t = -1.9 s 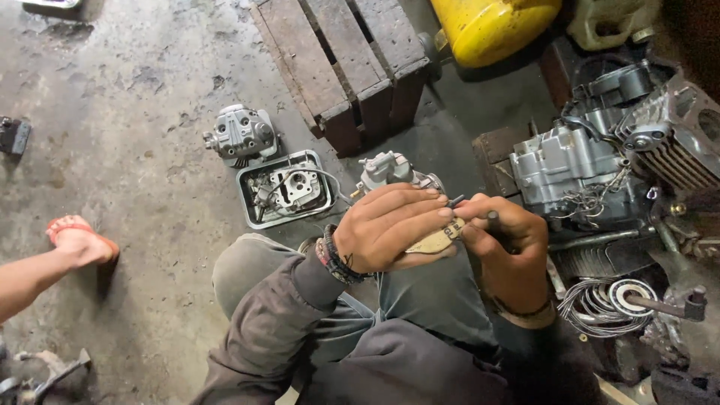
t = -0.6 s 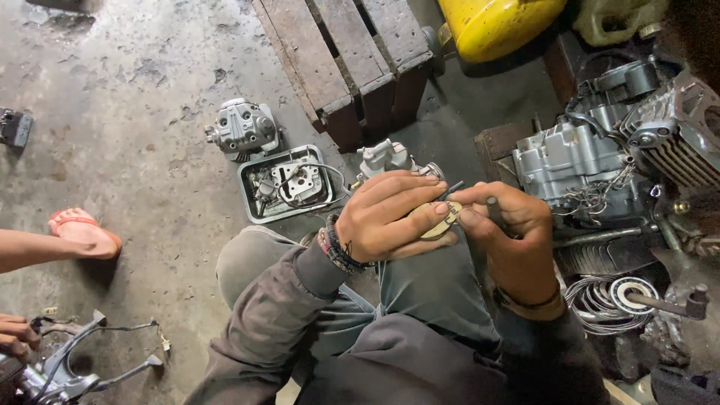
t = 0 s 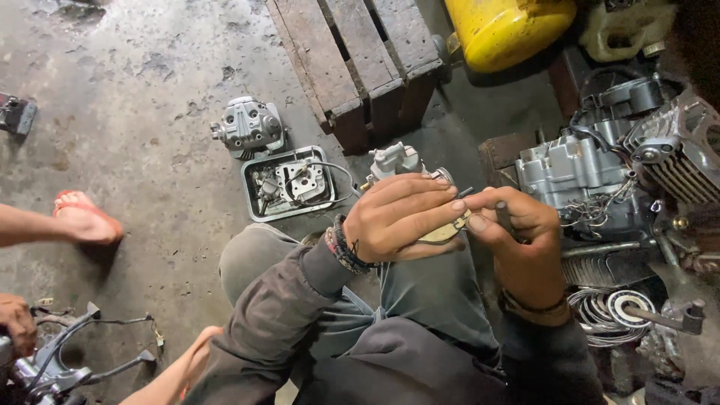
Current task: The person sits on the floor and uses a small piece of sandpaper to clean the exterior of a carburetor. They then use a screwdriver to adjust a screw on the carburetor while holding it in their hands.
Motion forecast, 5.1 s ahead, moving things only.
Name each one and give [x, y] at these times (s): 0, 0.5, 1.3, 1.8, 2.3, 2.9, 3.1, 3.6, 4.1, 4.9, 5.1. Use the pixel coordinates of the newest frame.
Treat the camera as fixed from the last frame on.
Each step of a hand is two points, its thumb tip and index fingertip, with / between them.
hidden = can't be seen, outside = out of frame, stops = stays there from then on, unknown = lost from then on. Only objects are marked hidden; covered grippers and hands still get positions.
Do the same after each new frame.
silver carburetor with intake flange: [405, 173] [412, 174] [410, 174] [409, 172] [410, 174] [401, 161] [396, 176] [378, 172] [407, 200] [424, 216] [423, 216]
small tan printed paper piece: [444, 228] [450, 228] [447, 228] [448, 224] [448, 230] [431, 206] [366, 145] [330, 121] [373, 174] [461, 284] [452, 284]
thin flat-bladed metal tool: [499, 211] [501, 210] [504, 209] [503, 207] [502, 207] [482, 203] [501, 177] [400, 180] [483, 116] [482, 206] [480, 206]
left hand: [465, 239]/[466, 208] [470, 240]/[470, 210] [466, 245]/[458, 211] [468, 239]/[447, 216] [467, 245]/[466, 213] [455, 222]/[457, 189] [398, 155]/[384, 123] [342, 122]/[352, 118] [412, 174]/[402, 138] [478, 290]/[469, 264] [469, 292]/[456, 262]
right hand: [469, 215]/[463, 206] [478, 210]/[465, 202] [478, 208]/[468, 205] [475, 209]/[467, 203] [473, 208]/[461, 203] [502, 211]/[482, 197] [573, 226]/[546, 210] [436, 250]/[419, 236] [473, 158]/[464, 149] [468, 293]/[470, 255] [462, 298]/[466, 263]

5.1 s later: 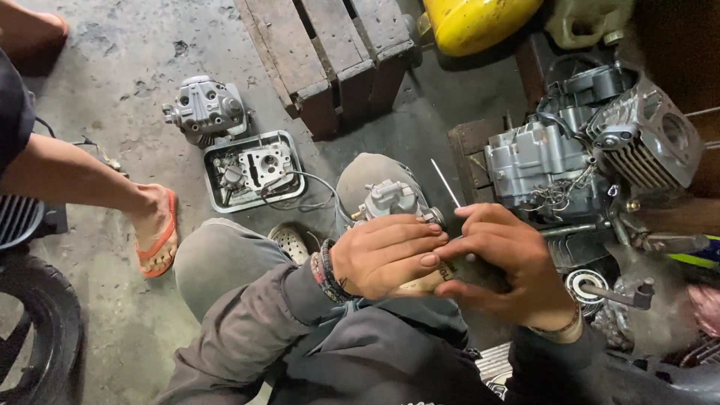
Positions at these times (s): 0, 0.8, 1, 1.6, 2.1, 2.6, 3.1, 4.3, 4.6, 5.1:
small tan printed paper piece: [426, 280] [433, 278] [438, 273] [450, 264] [461, 260] [458, 265] [448, 273] stops
thin flat-bladed metal tool: [454, 199] [455, 204] [453, 204] [448, 218] [456, 209] [451, 214] [456, 209] [437, 182] [451, 178] [471, 213]
left hand: [443, 286]/[430, 258] [445, 292]/[442, 256] [449, 292]/[443, 253] [435, 292]/[430, 254] [454, 306]/[432, 252] [446, 322]/[410, 274] [450, 318]/[440, 265] [448, 323]/[415, 256] [447, 302]/[423, 261] [451, 305]/[435, 267]
right hand: [437, 294]/[440, 258] [442, 292]/[445, 255] [448, 287]/[447, 247] [468, 277]/[459, 243] [477, 276]/[472, 241] [477, 280]/[471, 245] [455, 293]/[454, 253] [436, 261]/[434, 240] [429, 266]/[433, 240] [456, 300]/[450, 272]

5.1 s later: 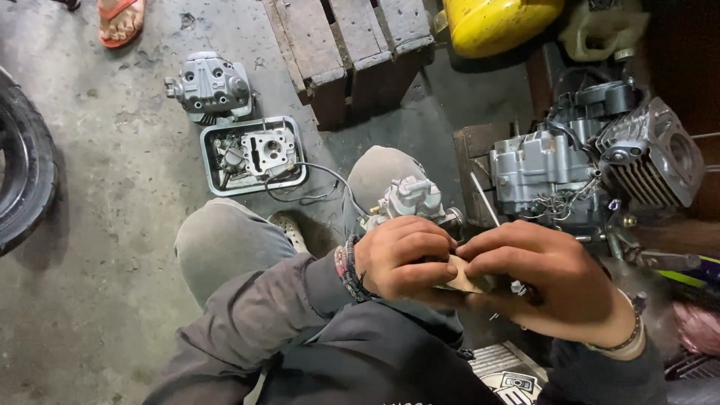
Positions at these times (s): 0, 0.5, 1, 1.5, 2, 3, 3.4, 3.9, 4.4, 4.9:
thin flat-bladed metal tool: [493, 215] [483, 219] [483, 220] [485, 221] [512, 222] [498, 223] [495, 222] [497, 223] [490, 225] [484, 222]
left hand: [462, 306]/[451, 266] [461, 320]/[451, 263] [459, 323]/[447, 268] [460, 322]/[446, 276] [462, 322]/[437, 278] [460, 322]/[438, 276] [459, 322]/[444, 276] [460, 321]/[437, 280] [464, 308]/[444, 281] [463, 307]/[440, 273]
right hand: [472, 301]/[467, 272] [469, 294]/[456, 274] [468, 297]/[457, 275] [468, 298]/[460, 275] [490, 293]/[479, 257] [479, 283]/[469, 261] [479, 281]/[469, 259] [486, 275]/[478, 258] [478, 281]/[471, 263] [479, 275]/[472, 257]

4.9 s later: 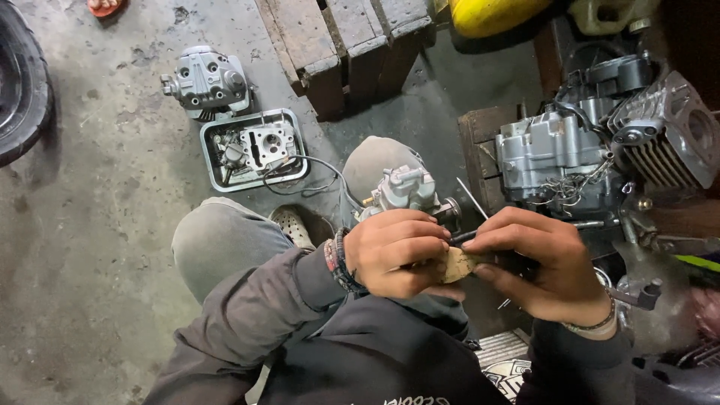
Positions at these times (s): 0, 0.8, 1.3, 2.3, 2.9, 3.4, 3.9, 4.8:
silver carburetor with intake flange: [407, 200] [406, 197] [406, 197] [406, 200] [405, 195] [403, 194] [399, 185] [375, 167]
small tan printed paper piece: [453, 266] [446, 260] [448, 261] [445, 266] [442, 259] [442, 253] [393, 141] [332, 99]
thin flat-bladed metal tool: [481, 213] [485, 205] [485, 206] [480, 215] [475, 209] [473, 211] [477, 192] [417, 198]
left hand: [461, 301]/[436, 268] [447, 285]/[436, 261] [450, 293]/[433, 264] [449, 286]/[445, 281] [450, 277]/[444, 276] [449, 270]/[440, 256] [403, 175]/[376, 149] [342, 117]/[327, 103]
right hand: [477, 268]/[469, 249] [473, 263]/[464, 245] [472, 262]/[467, 245] [475, 266]/[466, 250] [469, 257]/[464, 242] [479, 258]/[471, 225] [573, 276]/[598, 284] [467, 274]/[500, 271]

